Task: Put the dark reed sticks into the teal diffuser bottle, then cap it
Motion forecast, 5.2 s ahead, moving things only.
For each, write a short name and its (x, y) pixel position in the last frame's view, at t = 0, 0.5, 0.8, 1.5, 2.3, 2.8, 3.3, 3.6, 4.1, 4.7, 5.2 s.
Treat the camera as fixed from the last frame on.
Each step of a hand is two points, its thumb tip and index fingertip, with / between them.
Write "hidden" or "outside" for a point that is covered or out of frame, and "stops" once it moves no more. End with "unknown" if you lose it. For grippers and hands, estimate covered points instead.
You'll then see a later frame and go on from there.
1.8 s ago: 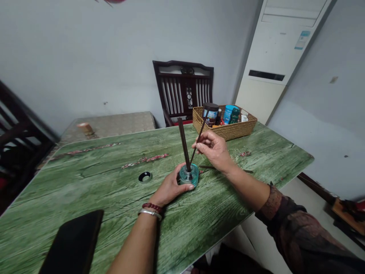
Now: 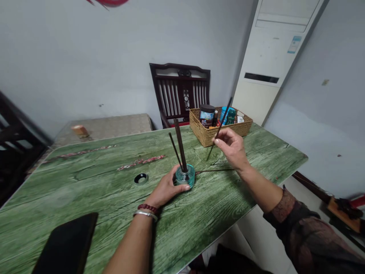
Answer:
teal glass diffuser bottle: (185, 177) (185, 177) (185, 178) (185, 176) (186, 177) (185, 178) (182, 173) (178, 155) (174, 139) (179, 139) (179, 139)
bunch of dark reed sticks: (180, 145) (180, 145) (180, 145) (180, 145) (180, 145) (180, 145) (174, 141) (169, 127) (166, 116) (171, 115) (171, 115)
dark reed stick: (220, 129) (190, 138) (183, 144) (170, 146) (170, 146) hidden hidden hidden hidden hidden hidden
dark reed stick: (220, 170) (220, 170) (220, 170) (219, 171) (196, 135) (186, 147) hidden hidden hidden hidden hidden
left hand: (191, 186)/(187, 166) (191, 187)/(187, 166) (191, 186)/(187, 166) (191, 186)/(188, 168) (191, 187)/(188, 167) (191, 187)/(188, 167) (189, 179)/(182, 165) (181, 158)/(173, 149) (176, 141)/(164, 134) (161, 163)/(140, 128) (165, 191)/(150, 163)
right hand: (214, 141)/(215, 140) (189, 148)/(191, 146) (188, 163)/(188, 160) (226, 170)/(226, 172) (193, 146)/(197, 144) (193, 163)/(193, 160) (203, 163)/(206, 167) (202, 162)/(204, 167) (202, 164)/(204, 168) (208, 146)/(202, 125) (209, 170)/(204, 150)

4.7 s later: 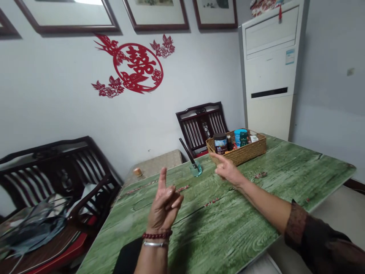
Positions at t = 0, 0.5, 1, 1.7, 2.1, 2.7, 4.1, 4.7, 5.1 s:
teal glass diffuser bottle: (196, 169) (196, 169) (196, 169) (196, 170) (198, 175) (205, 203) stops
ring-shaped bottle cap: (172, 206) (172, 206) (172, 206) (172, 206) (172, 206) (172, 206) (177, 203) (193, 191) (200, 195)
bunch of dark reed sticks: (188, 152) (188, 152) (188, 152) (186, 152) (187, 156) (192, 177) (243, 181) (247, 182) (247, 182)
left hand: (176, 192)/(164, 168) (187, 215)/(177, 192) (186, 214)/(176, 193) (200, 166)/(189, 161) (202, 171)/(196, 167) (215, 208)/(205, 193) (185, 198)/(183, 198) (195, 192)/(192, 190) (202, 197)/(197, 194)
right hand: (215, 172)/(209, 156) (222, 194)/(218, 175) (224, 195)/(218, 177) (217, 189)/(212, 184) (216, 186)/(213, 185) (193, 192)/(195, 195) (243, 182)/(247, 178) (207, 219)/(202, 194) (205, 218)/(203, 196)

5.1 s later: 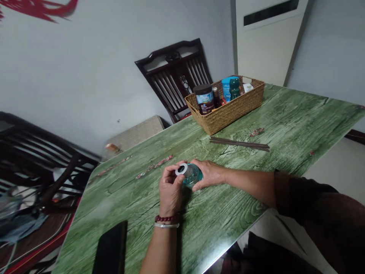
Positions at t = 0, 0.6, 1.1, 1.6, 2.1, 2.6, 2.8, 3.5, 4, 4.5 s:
left hand: (184, 173)/(178, 169) (186, 176)/(182, 162) (190, 174)/(184, 164) (182, 171)/(176, 163) (188, 177)/(184, 170) (188, 177)/(182, 170) (189, 179)/(186, 165) (192, 176)/(184, 164) (194, 173)/(189, 162) (192, 179)/(177, 158)

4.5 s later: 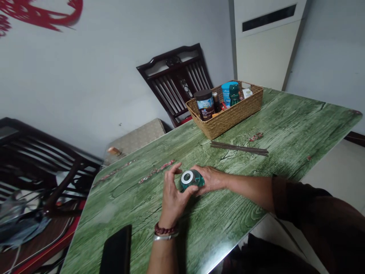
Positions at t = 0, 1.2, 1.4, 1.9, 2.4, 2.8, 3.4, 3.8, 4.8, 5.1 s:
teal glass diffuser bottle: (193, 181) (194, 181) (194, 182) (190, 177) (175, 190) (175, 190) (175, 190) (177, 182) stops
ring-shaped bottle cap: (187, 177) (188, 178) (188, 177) (185, 173) (169, 182) (169, 182) (169, 182) (170, 177) stops
left hand: (195, 185)/(180, 164) (195, 187)/(188, 165) (195, 180)/(186, 167) (194, 182)/(188, 166) (138, 202)/(151, 205) (145, 225)/(152, 234) (156, 215)/(158, 222) (164, 178)/(160, 163) (168, 185)/(162, 166) (149, 184)/(159, 168)
right hand: (195, 197)/(189, 174) (193, 197)/(190, 174) (195, 197)/(191, 175) (192, 189)/(188, 168) (200, 170)/(216, 175) (210, 178)/(224, 182) (204, 185)/(218, 188) (179, 194)/(176, 165) (180, 196)/(177, 172) (180, 196)/(178, 172)

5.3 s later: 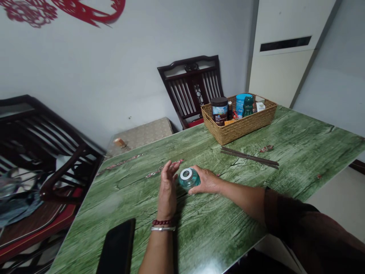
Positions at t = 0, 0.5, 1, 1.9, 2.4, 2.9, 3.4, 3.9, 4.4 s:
teal glass diffuser bottle: (189, 180) (190, 180) (190, 180) (190, 179) (192, 182) (199, 184) stops
ring-shaped bottle cap: (186, 174) (186, 174) (185, 174) (160, 183) stops
dark reed stick: hidden hidden hidden hidden hidden (244, 155) (209, 143) (195, 153) (185, 159)
left hand: (166, 178)/(172, 162) (179, 179)/(175, 162) (184, 181)/(177, 162) (168, 178)/(162, 171) (199, 186)/(190, 165) (208, 188)/(200, 167) stops
right hand: (188, 195)/(188, 171) (188, 195)/(188, 171) (188, 196)/(187, 172) (189, 196)/(187, 170) (237, 156)/(236, 153) (250, 155)/(251, 156) (207, 152)/(209, 147) (198, 163)/(200, 163) (243, 164)/(243, 162)

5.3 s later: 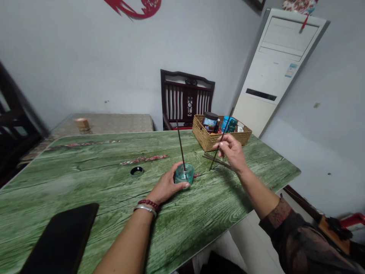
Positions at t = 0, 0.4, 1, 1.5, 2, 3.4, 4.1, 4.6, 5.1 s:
dark reed stick: (221, 139) (202, 139) (196, 148) stops
dark reed stick: hidden hidden hidden (221, 164) (224, 151) (200, 154) stops
dark reed stick: hidden hidden hidden hidden hidden (217, 166) (212, 161) (204, 138) (196, 142)
right hand: (219, 143)/(218, 142) (201, 140)/(202, 140) (222, 154)/(220, 156) (224, 166)/(223, 166) (223, 152)/(224, 153) (221, 168)/(220, 169) (213, 154)/(214, 152) (198, 144)/(201, 142) (205, 154)/(203, 153)

